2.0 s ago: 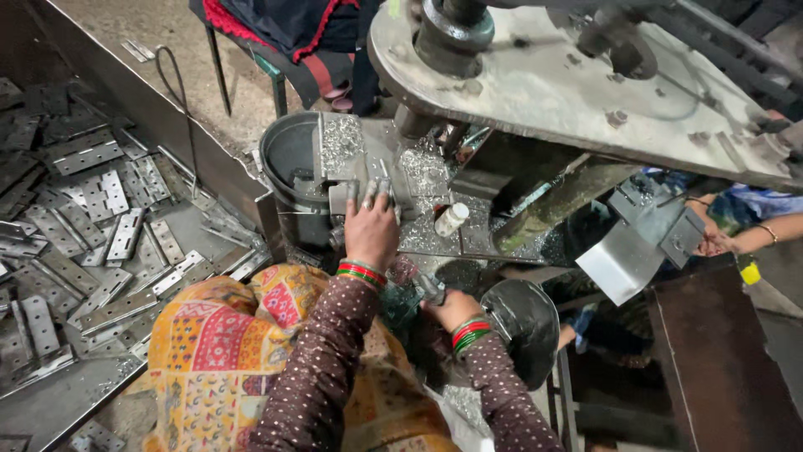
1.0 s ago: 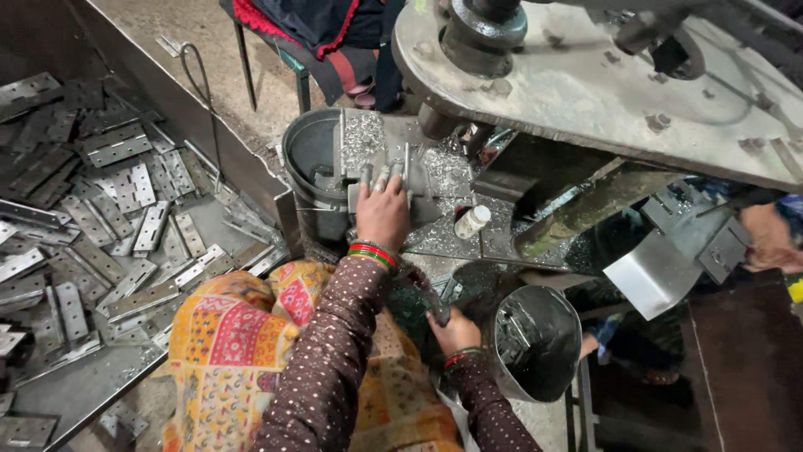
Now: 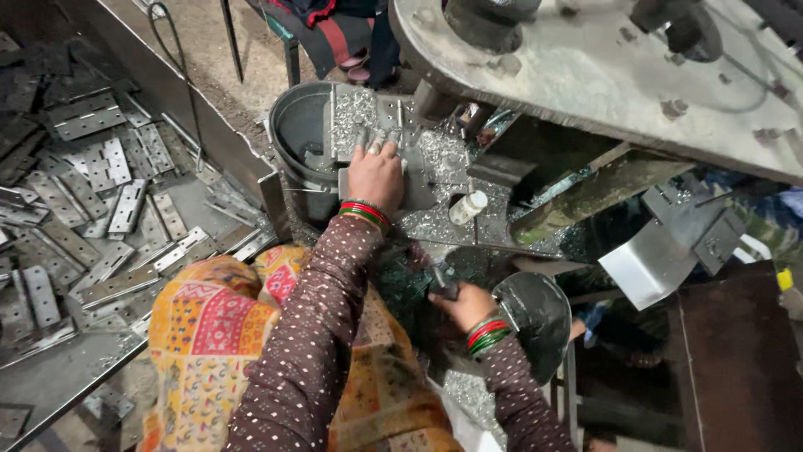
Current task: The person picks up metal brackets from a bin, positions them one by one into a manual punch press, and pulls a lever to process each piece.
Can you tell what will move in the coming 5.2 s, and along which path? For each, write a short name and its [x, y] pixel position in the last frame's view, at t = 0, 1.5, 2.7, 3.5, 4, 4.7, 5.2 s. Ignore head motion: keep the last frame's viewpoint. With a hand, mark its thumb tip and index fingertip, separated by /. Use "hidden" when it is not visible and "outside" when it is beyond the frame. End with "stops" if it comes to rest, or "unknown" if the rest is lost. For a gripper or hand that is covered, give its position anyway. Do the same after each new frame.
metal press lever with red rag: [435, 275] [453, 259] [451, 261] [451, 258] [451, 255] [445, 262] [441, 265]
perforated steel hinge brackets: [386, 133] [103, 212] hidden hidden hidden hidden hidden
perforated steel hinge brackets: hidden hidden [132, 205] [122, 288] [125, 290] [141, 216] [285, 183]
left hand: [398, 166]/[397, 167] [130, 234]/[119, 216] [127, 221]/[127, 211] [133, 318]/[108, 301] [128, 323]/[108, 302] [107, 241]/[76, 232] [258, 186]/[234, 170]
right hand: [435, 298]/[453, 300] [459, 286]/[480, 296] [455, 289]/[478, 288] [454, 284]/[475, 282] [453, 281]/[475, 280] [444, 287]/[465, 288] [442, 288]/[466, 286]

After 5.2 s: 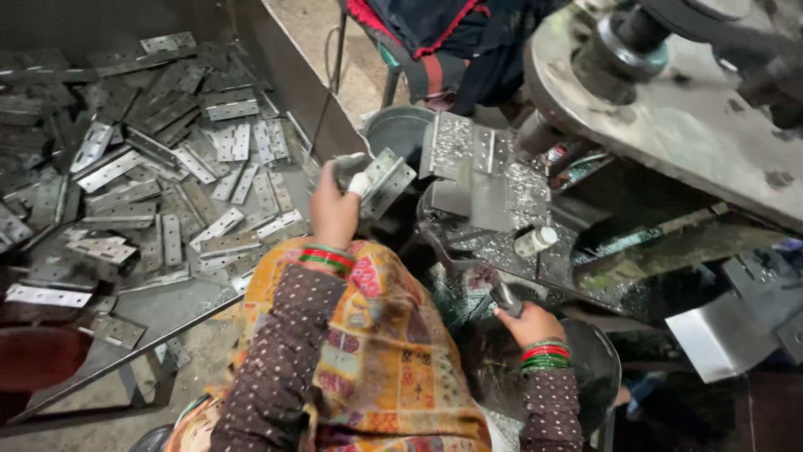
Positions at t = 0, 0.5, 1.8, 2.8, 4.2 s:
metal press lever with red rag: [498, 289] [492, 288] [493, 294] [478, 310] [491, 296]
perforated steel hinge brackets: [383, 182] [457, 190] [483, 166] [473, 167] [485, 184]
left hand: [361, 181]/[342, 163] [458, 225]/[450, 196] [480, 206]/[476, 194] [470, 204]/[469, 206] [492, 211]/[495, 206]
right hand: [496, 310]/[519, 314] [488, 310]/[511, 313] [487, 317]/[506, 322] [471, 324]/[487, 334] [482, 314]/[500, 321]

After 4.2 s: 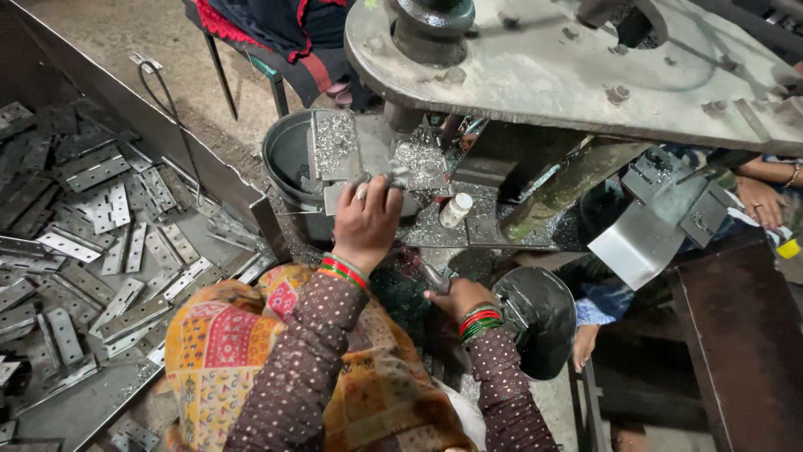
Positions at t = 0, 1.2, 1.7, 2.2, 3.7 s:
metal press lever with red rag: [430, 275] [425, 286] [432, 279] [432, 280] [423, 257]
perforated steel hinge brackets: [376, 173] [374, 174] [375, 167] [370, 156] [391, 281]
left hand: [392, 198]/[393, 192] [388, 204]/[384, 195] [388, 192]/[385, 180] [383, 192]/[380, 186] [381, 304]/[381, 287]
right hand: [425, 296]/[448, 296] [420, 301]/[438, 304] [434, 302]/[456, 297] [432, 304]/[453, 304] [436, 291]/[435, 270]

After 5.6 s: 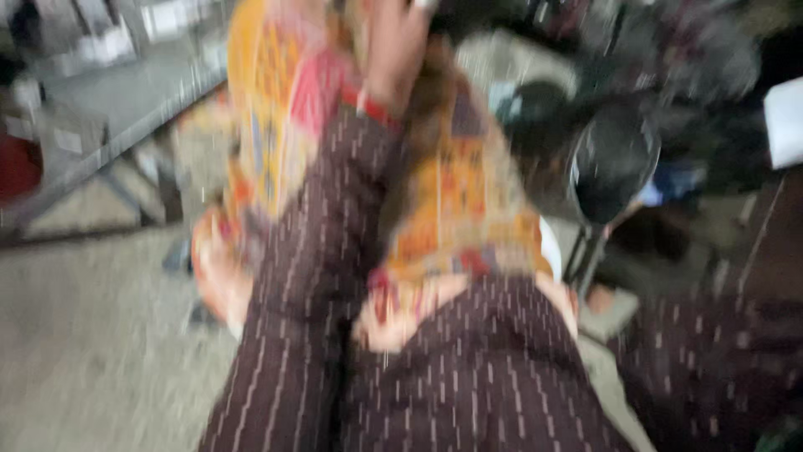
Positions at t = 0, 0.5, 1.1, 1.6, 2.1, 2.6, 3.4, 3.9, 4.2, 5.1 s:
metal press lever with red rag: [654, 78] [654, 78] [654, 78] [654, 78] [654, 78] [623, 115] [584, 130] [579, 134] [539, 147] [552, 143]
perforated steel hinge brackets: hidden hidden [435, 72] outside [184, 60] hidden hidden hidden hidden hidden
perforated steel hinge brackets: hidden hidden hidden hidden hidden [163, 59] outside outside outside outside

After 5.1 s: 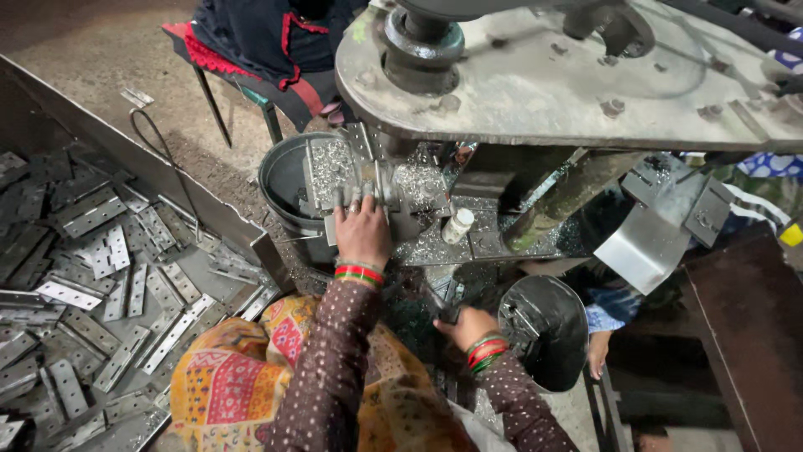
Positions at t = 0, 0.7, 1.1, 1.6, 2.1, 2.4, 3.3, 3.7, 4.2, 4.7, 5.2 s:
metal press lever with red rag: [437, 300] [435, 306] [434, 303] [436, 293] [442, 296] [440, 297] [432, 308] [434, 310] [435, 303] [437, 300] [427, 315]
perforated steel hinge brackets: [369, 169] [365, 177] [363, 181] [379, 214] [377, 212] [375, 202] [373, 200] [373, 191] [367, 180] [364, 173] [306, 254]
left hand: [380, 221]/[378, 216] [375, 207]/[377, 205] [377, 211]/[376, 216] [397, 246]/[397, 234] [396, 235]/[371, 222] [392, 233]/[387, 219] [393, 229]/[385, 223] [389, 215]/[380, 205] [382, 206]/[377, 200] [385, 209]/[382, 206] [316, 272]/[315, 252]
right hand: [434, 323]/[450, 323] [435, 334]/[456, 335] [432, 325]/[448, 323] [437, 317]/[463, 313] [440, 318]/[462, 315] [440, 320]/[462, 317] [432, 325]/[450, 326] [434, 329]/[452, 329] [435, 327]/[456, 330] [437, 322]/[454, 320] [433, 328]/[456, 323]

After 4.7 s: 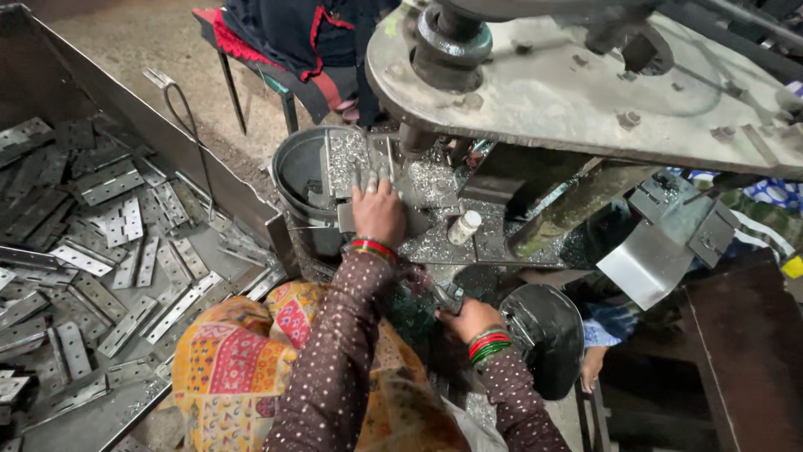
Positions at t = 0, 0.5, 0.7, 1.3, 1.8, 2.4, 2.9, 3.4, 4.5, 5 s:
metal press lever with red rag: [439, 294] [430, 307] [444, 285] [454, 285] [453, 289] [448, 293] [445, 293] [445, 294] [439, 308] [435, 310]
perforated steel hinge brackets: [376, 163] [315, 237] [172, 298] hidden hidden hidden hidden hidden hidden hidden
perforated steel hinge brackets: hidden hidden hidden hidden [144, 332] [219, 285] [396, 208] [388, 189] [386, 192] [384, 182]
left hand: [395, 200]/[392, 197] [324, 256]/[324, 236] [169, 314]/[151, 298] [146, 320]/[132, 302] [137, 340]/[134, 333] [218, 311]/[199, 286] [410, 243]/[407, 222] [407, 228]/[400, 218] [401, 213]/[398, 206] [398, 208]/[395, 207]
right hand: [437, 317]/[453, 316] [432, 323]/[454, 320] [440, 308]/[466, 311] [450, 307]/[476, 308] [450, 312]/[472, 312] [448, 315]/[467, 312] [444, 314]/[469, 310] [445, 316]/[465, 313] [439, 326]/[458, 330] [435, 327]/[453, 330]

